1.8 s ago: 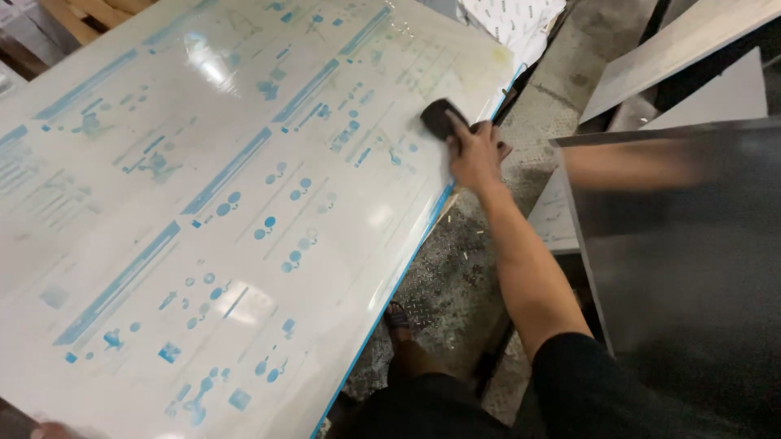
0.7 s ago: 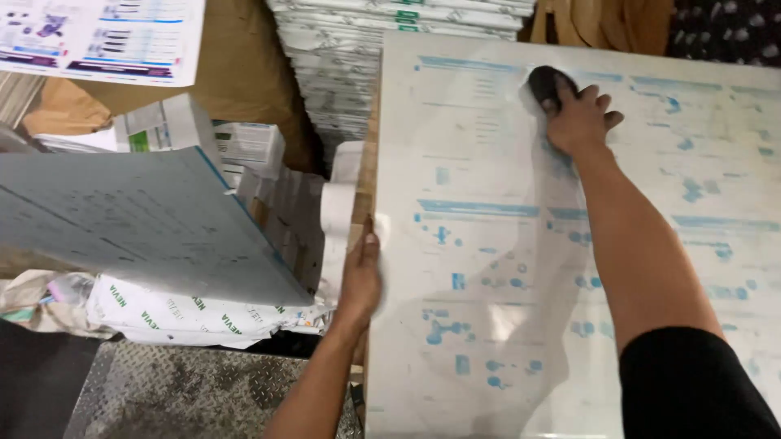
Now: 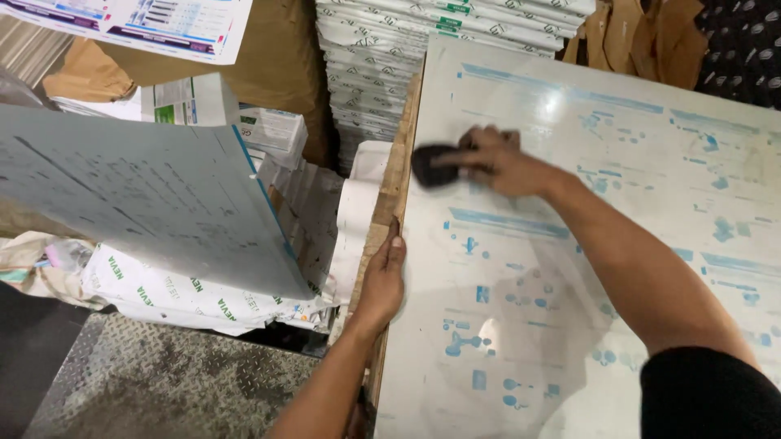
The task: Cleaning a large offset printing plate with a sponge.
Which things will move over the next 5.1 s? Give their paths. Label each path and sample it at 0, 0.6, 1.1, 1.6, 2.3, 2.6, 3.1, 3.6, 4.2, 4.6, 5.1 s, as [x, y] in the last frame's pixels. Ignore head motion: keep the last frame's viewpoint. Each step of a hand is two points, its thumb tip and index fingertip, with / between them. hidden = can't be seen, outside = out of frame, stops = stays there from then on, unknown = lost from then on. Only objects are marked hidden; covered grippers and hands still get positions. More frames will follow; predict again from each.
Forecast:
black sponge: [434, 166] [456, 140] [458, 121] [441, 87] [455, 38] [601, 93] [688, 136] [625, 151] [755, 188] outside [731, 187]
large white printing plate with blue markings: [635, 250] [652, 285] [651, 272] [648, 268] [643, 268] [652, 284] [621, 296] [615, 288] [617, 279] [578, 277] [620, 280]
left hand: [399, 239]/[395, 220] [400, 245]/[395, 212] [395, 249]/[393, 218] [408, 253]/[404, 222] [419, 255]/[415, 224] [389, 253]/[386, 227] [377, 251]/[374, 233] [373, 248]/[372, 223] [361, 247]/[357, 224] [315, 232]/[316, 210] [368, 247]/[359, 228]
right hand: [464, 178]/[439, 169] [462, 174]/[458, 140] [462, 148]/[465, 117] [443, 110]/[443, 78] [456, 57]/[453, 32] [607, 107]/[607, 87] [700, 164]/[707, 136] [621, 178]/[620, 152] [755, 220]/[761, 195] outside [736, 212]/[734, 186]

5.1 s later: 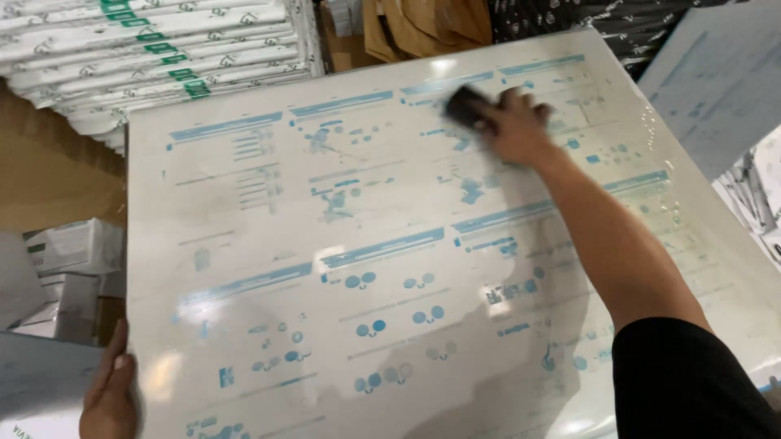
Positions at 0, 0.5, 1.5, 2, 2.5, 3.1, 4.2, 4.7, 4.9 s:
black sponge: [466, 107] [189, 209] [335, 183] [372, 209] [677, 204] [688, 274] [665, 289] [667, 302] [677, 291]
large white printing plate with blue markings: [439, 232] [452, 240] [442, 227] [435, 228] [434, 224] [395, 210] hidden hidden hidden
left hand: [123, 351]/[122, 329] [139, 347]/[137, 319] [145, 338]/[143, 311] [134, 332]/[135, 307] [133, 324]/[135, 298] [118, 312]/[117, 304] unknown
right hand: [480, 129]/[471, 104] [216, 223]/[201, 202] [360, 211]/[334, 181] [384, 244]/[370, 211] [666, 228]/[682, 201] [681, 306]/[696, 272] [655, 319]/[676, 281] [651, 339]/[675, 300] [658, 328]/[679, 292]

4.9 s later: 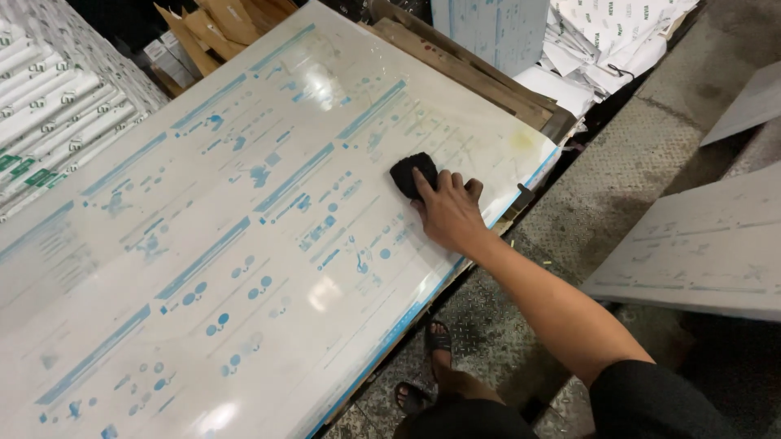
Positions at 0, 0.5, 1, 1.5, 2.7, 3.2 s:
black sponge: [414, 174] [407, 192] [431, 119] [453, 182] [330, 1] [386, 79]
large white printing plate with blue markings: hidden [257, 224] [268, 174] [272, 184] [302, 172] [299, 162]
right hand: [418, 209]/[417, 174] [424, 217]/[412, 178] [458, 130]/[426, 117] [491, 179]/[454, 184] [352, 1]/outside [407, 68]/[387, 85]

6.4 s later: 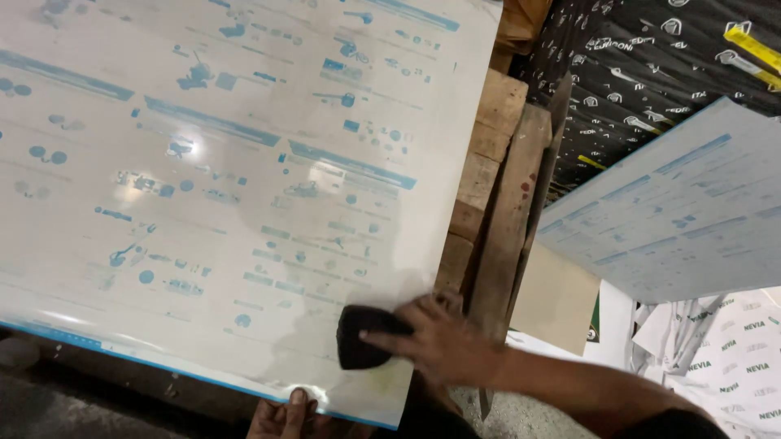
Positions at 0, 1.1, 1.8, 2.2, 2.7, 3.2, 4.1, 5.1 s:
black sponge: [369, 337] [406, 299] [370, 241] [280, 244] [349, 1] outside outside [195, 247]
large white printing plate with blue markings: [177, 128] [165, 221] [153, 165] [175, 142] [164, 132] [153, 126] stops
left hand: [299, 396]/[297, 387] [299, 386]/[303, 381] [309, 393]/[302, 388] [320, 393]/[308, 384] [321, 389]/[306, 375] [315, 393]/[295, 374] [325, 377]/[305, 356] [314, 381]/[304, 370]
right hand: [405, 353]/[364, 338] [424, 342]/[401, 305] [403, 266]/[367, 243] [319, 251]/[268, 252] [357, 45]/outside [364, 20]/outside [336, 32]/outside [239, 253]/[194, 249]

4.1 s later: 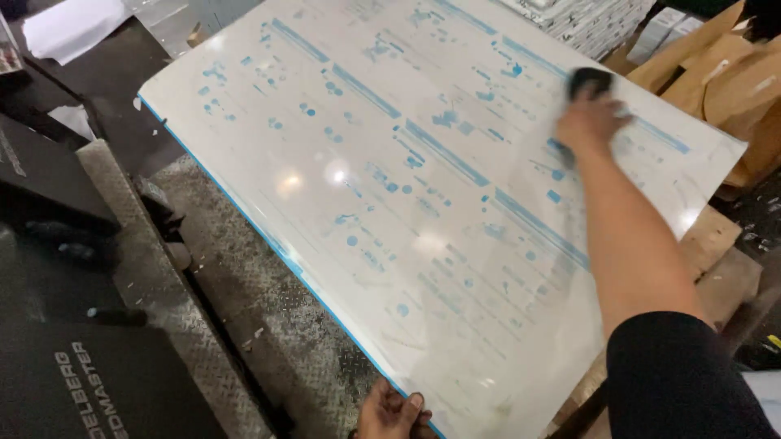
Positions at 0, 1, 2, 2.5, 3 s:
black sponge: [589, 85] [391, 229] [565, 302] [512, 315] [479, 207]
large white printing plate with blue markings: [403, 134] [403, 137] [398, 201] [406, 147] [405, 138]
left hand: [415, 396]/[403, 367] [408, 392]/[401, 378] [419, 398]/[411, 391] [393, 414]/[387, 390] [393, 411]/[387, 386]
right hand: [564, 118]/[594, 81] [416, 251]/[389, 231] [600, 334]/[564, 303] [546, 331]/[509, 313] [492, 226]/[467, 210]

